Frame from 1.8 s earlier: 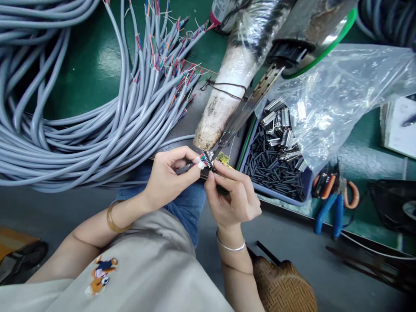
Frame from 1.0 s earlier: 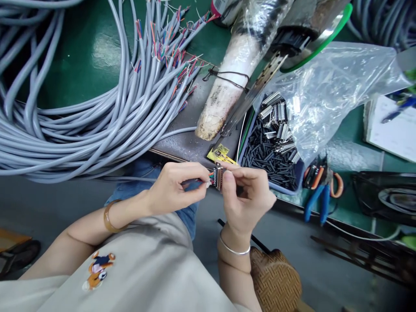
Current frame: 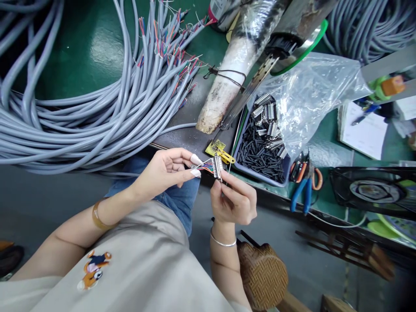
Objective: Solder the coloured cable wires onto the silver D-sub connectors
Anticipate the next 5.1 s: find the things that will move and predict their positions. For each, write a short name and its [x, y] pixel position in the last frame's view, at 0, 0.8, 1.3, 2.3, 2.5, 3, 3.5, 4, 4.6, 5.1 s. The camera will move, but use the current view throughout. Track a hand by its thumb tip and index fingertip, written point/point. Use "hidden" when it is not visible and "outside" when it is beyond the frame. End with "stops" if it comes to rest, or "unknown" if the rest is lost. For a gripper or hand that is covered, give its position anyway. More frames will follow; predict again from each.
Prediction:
grey cable with coloured wires: [195, 168] [194, 177] [187, 182] [175, 167] [173, 161] [199, 166] [197, 166] [194, 170] [194, 161] [193, 154]
silver D-sub connector: [217, 168] [217, 169] [211, 170] [207, 155] [200, 149] [218, 162] [216, 161] [215, 163] [212, 154] [208, 147]
small black heat-shrink sleeve: hidden hidden hidden hidden [258, 147] [231, 174] [220, 170] [211, 172] hidden hidden
left hand: [205, 176]/[199, 166] [203, 183]/[193, 176] [198, 185]/[199, 186] [187, 162]/[181, 161] [182, 158]/[176, 156] [208, 172]/[199, 168] [208, 171]/[199, 169] [211, 177]/[198, 173] [206, 162]/[195, 162] [205, 157]/[194, 159]
right hand: [213, 181]/[216, 187] [218, 173]/[222, 181] [218, 171]/[221, 178] [253, 148]/[254, 150] [256, 148]/[259, 150] [242, 170]/[244, 169] [227, 166]/[224, 169] [219, 168]/[217, 174] [238, 169]/[245, 164] [210, 163]/[210, 165]

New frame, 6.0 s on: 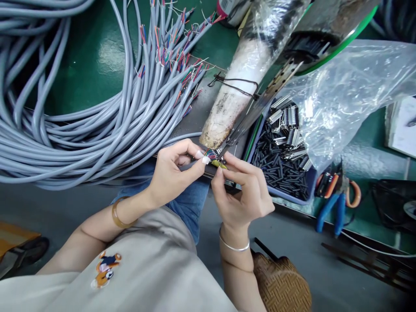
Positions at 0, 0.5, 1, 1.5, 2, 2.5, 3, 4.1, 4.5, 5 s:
grey cable with coloured wires: [193, 164] [193, 173] [192, 167] [194, 163] [192, 163] [192, 166] [193, 166] [192, 164] [194, 168] [193, 174]
left hand: [212, 160]/[199, 163] [206, 172]/[202, 177] [205, 164]/[199, 167] [207, 159]/[201, 163] [212, 158]/[201, 162] [208, 160]/[201, 165] [208, 161]/[202, 167] [206, 162]/[202, 167] [206, 165]/[204, 171] [203, 173]/[204, 172]
right hand: [215, 170]/[217, 174] [259, 196]/[277, 191] [218, 174]/[219, 180] [219, 170]/[223, 176] [216, 166]/[217, 167] [215, 168]/[219, 172] [215, 169]/[219, 176] [216, 170]/[219, 174] [215, 173]/[218, 177] [220, 179]/[224, 179]

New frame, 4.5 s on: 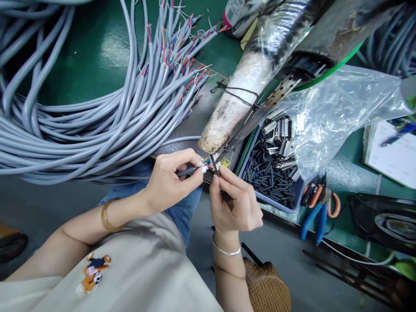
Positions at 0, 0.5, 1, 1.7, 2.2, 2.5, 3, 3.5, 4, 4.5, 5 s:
grey cable with coloured wires: [191, 171] [189, 177] [192, 186] [188, 196] [184, 195] [184, 193] [190, 185] [198, 172] [204, 164] stops
silver D-sub connector: [214, 164] [211, 166] [206, 192] [209, 197] [206, 192] [206, 192] [204, 187] [211, 169] [218, 164] stops
thin silver solder wire: hidden hidden [252, 167] [230, 161] [230, 158] [228, 160] [227, 164] hidden hidden hidden hidden
left hand: [202, 168]/[200, 174] [199, 176]/[200, 175] [200, 188]/[194, 192] [201, 205]/[193, 200] [198, 199]/[197, 196] [200, 199]/[198, 194] [201, 191]/[192, 186] [210, 173]/[197, 170] [226, 171]/[205, 164] [228, 175]/[205, 165] [228, 174]/[204, 167]
right hand: [211, 177]/[213, 181] [215, 183]/[219, 183] [229, 206]/[228, 214] [213, 190]/[218, 196] [209, 189]/[214, 195] [208, 190]/[212, 195] [219, 190]/[219, 189] [213, 183]/[217, 185] [216, 174]/[219, 179] [214, 175]/[218, 181] [215, 173]/[218, 177]

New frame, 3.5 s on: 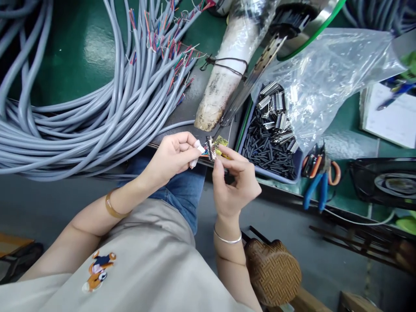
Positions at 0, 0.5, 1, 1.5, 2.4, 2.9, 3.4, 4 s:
grey cable with coloured wires: [198, 153] [203, 144] [202, 144] [203, 144] [203, 143] [202, 144] stops
silver D-sub connector: [211, 148] [217, 142] stops
left hand: [209, 152]/[197, 151] [225, 145]/[204, 144] [227, 149]/[204, 145] [227, 148]/[203, 147] [228, 149]/[204, 146] [228, 152]/[205, 147] [225, 151]/[202, 149] [225, 153]/[204, 151]
right hand: [214, 163]/[218, 163] [216, 153]/[219, 157] [214, 155]/[218, 159] [215, 152]/[218, 155] stops

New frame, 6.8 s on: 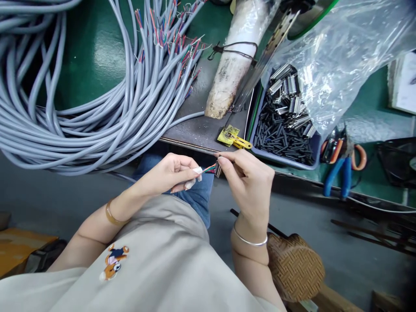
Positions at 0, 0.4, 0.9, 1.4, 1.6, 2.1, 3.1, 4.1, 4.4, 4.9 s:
grey cable with coloured wires: hidden hidden hidden [168, 102] [157, 118] [212, 160] [202, 154] [199, 169] [202, 165] [192, 161]
thin silver solder wire: [248, 120] [248, 120] [263, 128] [282, 138] [283, 138] [248, 115] [236, 122] hidden hidden [238, 131]
left hand: [215, 173]/[200, 181] [213, 175]/[200, 182] [194, 156]/[193, 159] [166, 118]/[170, 123] [172, 129]/[171, 126] [222, 166]/[213, 165] [216, 154]/[207, 152] [220, 178]/[208, 168] [210, 166]/[205, 169] [202, 156]/[198, 162]
right hand: [218, 158]/[213, 157] [225, 161]/[221, 161] unknown

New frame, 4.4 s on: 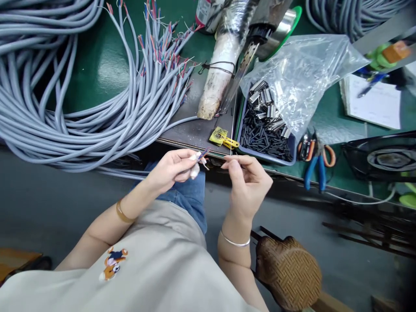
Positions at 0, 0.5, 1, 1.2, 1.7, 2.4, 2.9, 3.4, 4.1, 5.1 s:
grey cable with coloured wires: [198, 159] [189, 157] [204, 155] [204, 157] [203, 156] [201, 160] [201, 155] [202, 157] stops
left hand: [204, 157]/[200, 164] [197, 150]/[194, 159] [215, 158]/[206, 155] [217, 159]/[207, 157] [211, 160]/[207, 155] [210, 164]/[207, 162] [214, 153]/[203, 156] [215, 159]/[205, 157] [213, 165]/[206, 163] [211, 160]/[211, 152]
right hand: [228, 159]/[222, 159] [217, 156]/[214, 155] [210, 154]/[212, 158] [210, 154]/[211, 159] [211, 155]/[209, 157] [211, 156]/[211, 158] [207, 155]/[209, 157] [209, 153]/[211, 156] [210, 158]/[212, 160] [212, 159]/[212, 160]

